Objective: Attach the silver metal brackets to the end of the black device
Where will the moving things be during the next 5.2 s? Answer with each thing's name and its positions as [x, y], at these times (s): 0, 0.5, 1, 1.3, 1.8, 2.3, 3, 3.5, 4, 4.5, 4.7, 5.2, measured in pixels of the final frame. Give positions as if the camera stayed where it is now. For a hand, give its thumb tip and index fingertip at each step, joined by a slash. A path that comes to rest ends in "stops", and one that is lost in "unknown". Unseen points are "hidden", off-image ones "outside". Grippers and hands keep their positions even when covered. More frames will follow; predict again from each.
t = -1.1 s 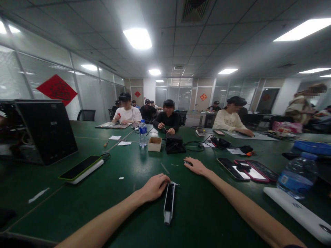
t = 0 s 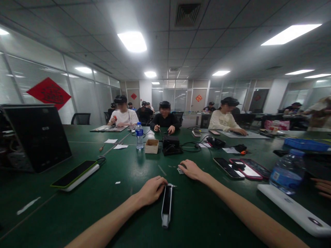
right hand: [178, 165]/[180, 166] [189, 168]/[184, 164] [190, 165]/[185, 163] [189, 165]/[185, 163] [190, 164]/[187, 165] [190, 164]/[187, 164] [176, 180]/[173, 180] [175, 185]/[171, 184] [170, 186]/[168, 184] [172, 187]/[171, 185] [172, 188]/[171, 184] [192, 168]/[189, 169]

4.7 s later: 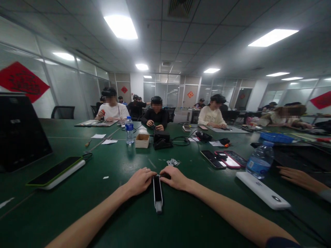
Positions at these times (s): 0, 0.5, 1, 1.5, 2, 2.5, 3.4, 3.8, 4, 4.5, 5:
right hand: [160, 180]/[160, 177] [180, 162]/[177, 162] [181, 161]/[179, 162] [179, 159]/[179, 160] [181, 161]/[180, 161] [181, 161]/[180, 162] [182, 160]/[182, 162] [167, 169]/[167, 171] [159, 173]/[159, 175] [157, 172]/[156, 175] [156, 171]/[155, 175]

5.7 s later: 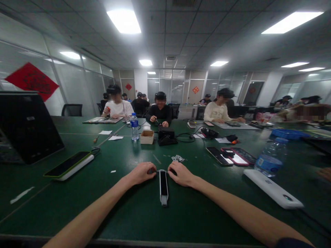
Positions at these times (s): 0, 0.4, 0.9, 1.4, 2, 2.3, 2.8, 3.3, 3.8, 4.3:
pile of silver metal brackets: [178, 158] [178, 158] [178, 158] [178, 158] [177, 159] [178, 159] [185, 150] [185, 150] hidden hidden
right hand: [168, 172]/[169, 173] [168, 172]/[168, 173] [170, 166]/[171, 166] [187, 160]/[186, 160] [178, 157]/[182, 158] [178, 159]/[181, 158] [188, 150]/[189, 152] [184, 152]/[184, 150] [180, 157]/[177, 158] [180, 159]/[179, 160]

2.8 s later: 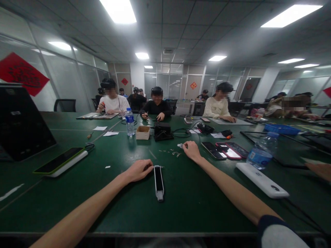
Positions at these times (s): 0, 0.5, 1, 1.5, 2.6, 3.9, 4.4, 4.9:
right hand: [184, 145]/[184, 147] [179, 147]/[179, 145] [175, 152]/[173, 153] [175, 154]/[175, 155] [165, 168]/[162, 167] [162, 171]/[160, 164] [177, 149]/[174, 149] [172, 150]/[171, 150]

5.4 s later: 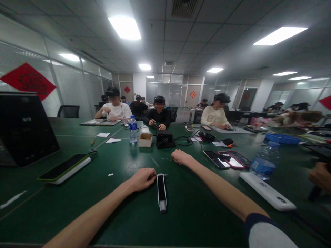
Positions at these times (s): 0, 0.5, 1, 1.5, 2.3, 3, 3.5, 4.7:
right hand: [175, 158]/[174, 160] [175, 158]/[175, 159] [168, 172]/[168, 173] [168, 176]/[168, 177] [166, 176]/[163, 170] [165, 179]/[161, 171] [177, 160]/[175, 160] [170, 174]/[167, 173]

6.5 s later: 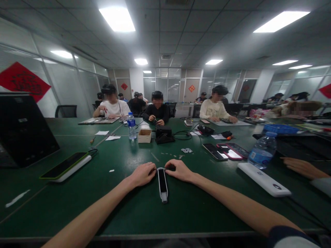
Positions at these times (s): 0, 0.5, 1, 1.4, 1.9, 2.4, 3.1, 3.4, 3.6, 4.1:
right hand: [166, 172]/[165, 169] [167, 171]/[166, 170] [165, 171]/[164, 170] [168, 159]/[167, 158] [172, 155]/[170, 157] [168, 168]/[167, 169] [169, 170]/[167, 170] stops

